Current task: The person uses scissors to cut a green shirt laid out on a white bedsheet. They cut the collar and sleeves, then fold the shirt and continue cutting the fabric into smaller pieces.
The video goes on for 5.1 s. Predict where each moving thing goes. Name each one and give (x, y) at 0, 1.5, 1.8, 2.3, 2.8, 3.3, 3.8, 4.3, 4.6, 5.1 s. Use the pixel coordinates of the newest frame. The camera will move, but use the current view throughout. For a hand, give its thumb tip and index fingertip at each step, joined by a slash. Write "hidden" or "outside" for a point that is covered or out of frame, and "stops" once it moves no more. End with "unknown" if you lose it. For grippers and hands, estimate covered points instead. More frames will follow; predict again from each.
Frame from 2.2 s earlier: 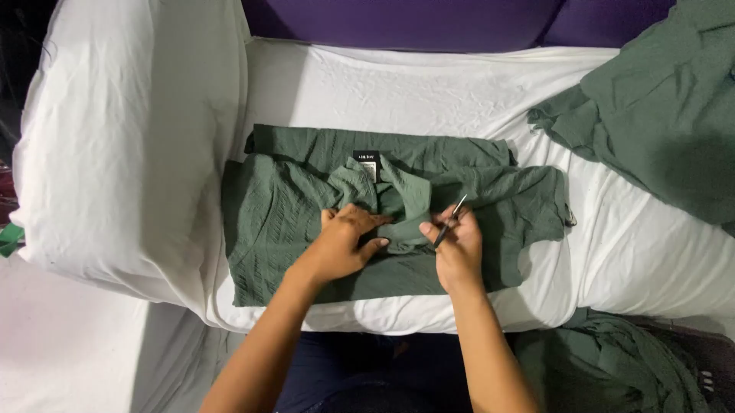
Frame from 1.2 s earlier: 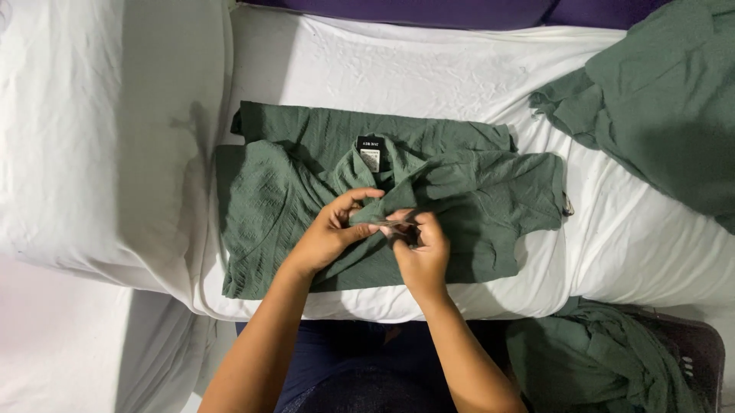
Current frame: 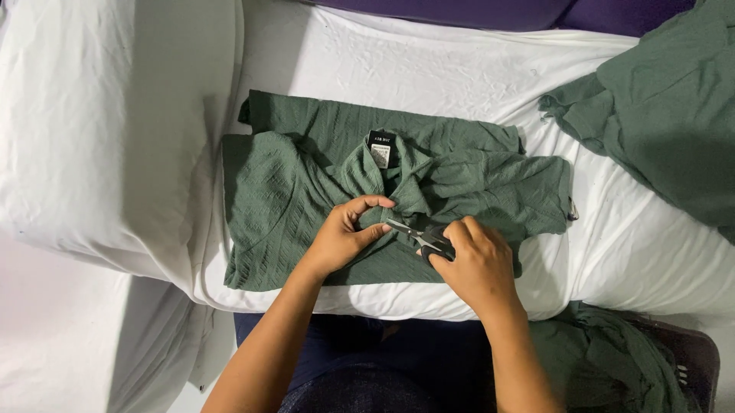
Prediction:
black-handled scissors: (420, 237) (433, 242) (424, 237) (456, 233) (471, 226) (424, 218) (431, 217) (433, 220) (433, 232) (424, 259)
left hand: (391, 229)/(392, 206) (388, 225)/(392, 206) (385, 224)/(389, 203) (375, 221)/(387, 198) (373, 210)/(377, 191) (386, 216)/(389, 197) (385, 205)/(391, 182) (413, 233)/(413, 209) (403, 251)/(401, 234) (382, 186)/(344, 159)
right hand: (435, 251)/(449, 239) (411, 260)/(440, 221) (410, 255)/(432, 237) (442, 236)/(457, 235) (451, 226)/(463, 225) (424, 223)/(438, 219) (433, 222)/(445, 218) (414, 227)/(441, 211) (418, 240)/(442, 231) (413, 268)/(432, 253)

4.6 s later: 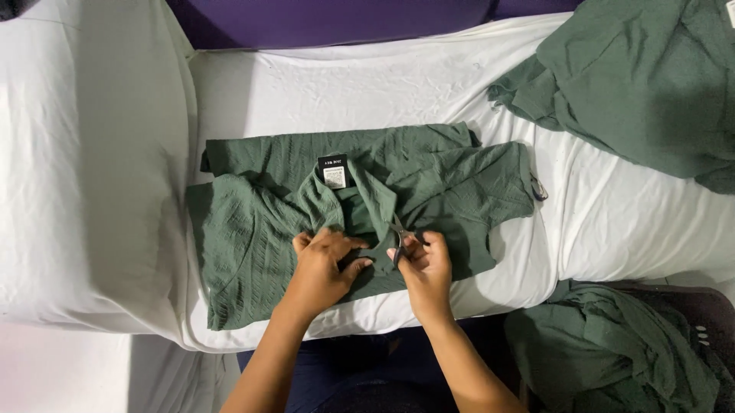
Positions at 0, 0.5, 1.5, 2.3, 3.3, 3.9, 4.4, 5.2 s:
black-handled scissors: (403, 241) (399, 269) (440, 262) (396, 242) (404, 220) (393, 264) stops
left hand: (371, 265)/(366, 249) (343, 206)/(303, 188) (295, 294)/(307, 284) (330, 259)/(320, 230) (350, 240)/(345, 225) (343, 231)/(340, 235) (343, 227)/(342, 229) (338, 227)/(338, 236)
right hand: (390, 251)/(411, 238) (390, 280)/(405, 262) (432, 274)/(452, 254) (392, 251)/(400, 229) (388, 230)/(408, 215) (377, 271)/(380, 276) (376, 271)/(381, 280) (373, 273)/(384, 287)

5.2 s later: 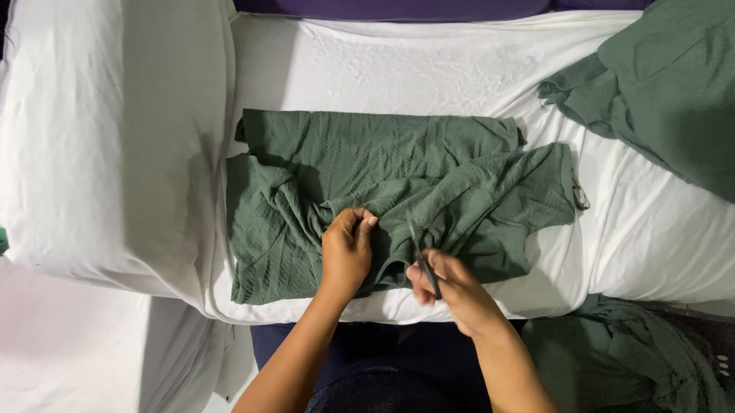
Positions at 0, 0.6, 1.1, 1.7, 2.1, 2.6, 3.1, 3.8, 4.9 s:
black-handled scissors: (423, 262) (394, 264) (391, 259) (461, 232) (415, 212) (414, 216) (479, 248) (417, 251) (400, 243)
left hand: (372, 215)/(371, 224) (371, 222)/(376, 233) (372, 222)/(376, 234) (385, 324)/(380, 323) (368, 271)/(367, 243) (350, 268)/(351, 255) (324, 238)/(304, 219) (336, 297)/(328, 249) (264, 190)/(247, 181)
right hand: (407, 267)/(415, 281) (390, 274)/(394, 299) (387, 270)/(394, 295) (430, 242)/(445, 224) (414, 232)/(430, 213) (400, 229)/(420, 212) (453, 254)/(480, 247) (400, 258)/(420, 242) (395, 254)/(411, 237)

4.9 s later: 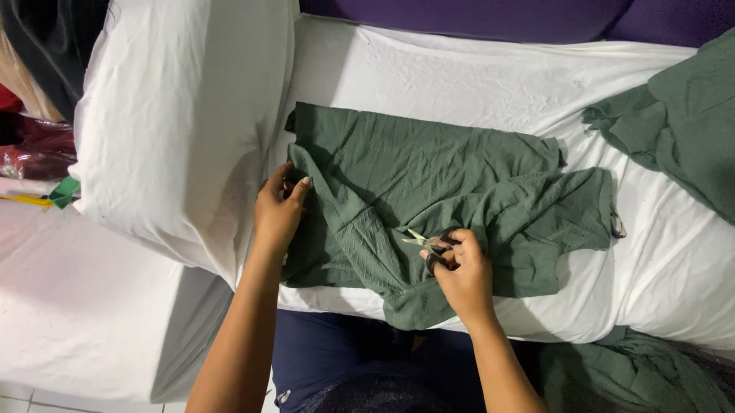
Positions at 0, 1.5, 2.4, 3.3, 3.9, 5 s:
green collared shirt: (431, 212) (428, 214) (424, 214) (426, 213) (414, 215) (416, 194)
black-handled scissors: (430, 245) (489, 258) (496, 240) (478, 257) (417, 176) (516, 240)
left hand: (308, 178)/(292, 168) (264, 247)/(257, 250) (245, 233)/(239, 234) (328, 281)/(356, 253) (385, 271)/(382, 225) (268, 147)/(256, 141)
right hand: (424, 256)/(441, 241) (477, 259)/(503, 250) (480, 238)/(508, 228) (461, 259)/(489, 248) (408, 189)/(427, 168) (488, 237)/(518, 229)

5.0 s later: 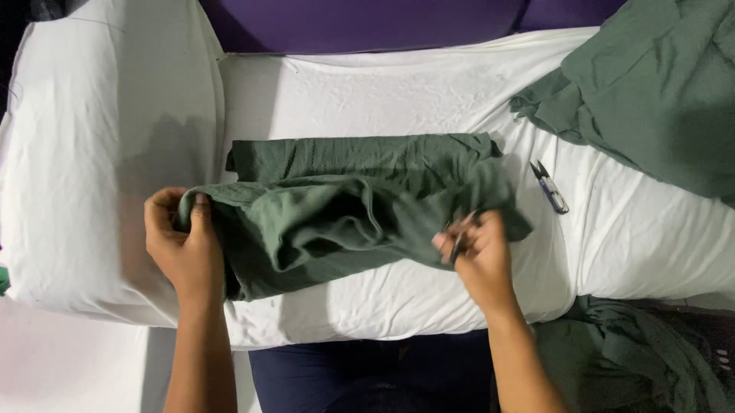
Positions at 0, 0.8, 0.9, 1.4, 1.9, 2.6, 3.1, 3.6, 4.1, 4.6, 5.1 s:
green collared shirt: (356, 212) (366, 195) (372, 172) (351, 223) (349, 227) (342, 228) (328, 214) (311, 48) (379, 187) (372, 189) (368, 192)
black-handled scissors: (462, 236) (541, 146) (596, 143) (497, 243) (500, 292) (475, 244) (532, 140) outside (499, 284) (497, 288) (459, 286)
left hand: (198, 197)/(184, 193) (260, 144)/(260, 129) (211, 152)/(216, 114) (275, 308)/(305, 272) (306, 339)/(315, 264) (204, 284)/(202, 275) (295, 256)/(297, 243) (23, 38)/outside (214, 277)/(219, 251) (279, 259)/(291, 251) (300, 278)/(320, 274)
right hand: (436, 238)/(462, 225) (517, 137)/(559, 135) (567, 136)/(612, 133) (472, 243)/(510, 235) (475, 293)/(489, 281) (458, 245)/(476, 238) (502, 129)/(524, 125) outside (473, 283)/(494, 284) (477, 286)/(498, 289) (452, 284)/(470, 274)

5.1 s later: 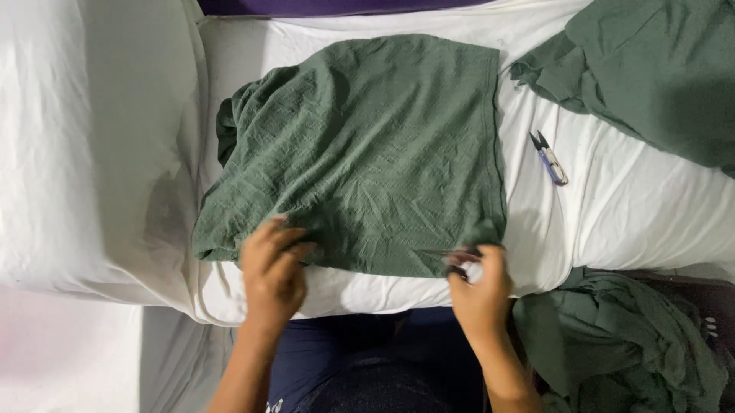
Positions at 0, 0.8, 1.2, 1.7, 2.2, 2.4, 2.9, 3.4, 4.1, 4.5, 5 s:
green collared shirt: (362, 163) (361, 166) (357, 165) (348, 173) (346, 175) (346, 170) (338, 167) (331, 163) outside (362, 162) (360, 174)
black-handled scissors: (455, 259) (470, 255) (460, 264) (467, 251) (449, 230) (452, 187) (472, 107) (504, 110) (513, 156) (518, 189) (512, 215)
left hand: (293, 252)/(313, 247) (351, 274)/(355, 255) (279, 249)/(287, 244) (325, 261)/(338, 241) (357, 265)/(339, 235) (410, 297)/(392, 248) (316, 265)/(317, 265) (265, 266)/(257, 233) outside (231, 227)/(236, 200) (224, 255)/(228, 237)
right hand: (448, 257)/(466, 247) (453, 259)/(467, 251) (447, 273)/(456, 259) (435, 253)/(461, 222) (424, 242)/(448, 220) (433, 196)/(464, 183) (459, 120)/(483, 111) (478, 118)/(500, 96) unknown

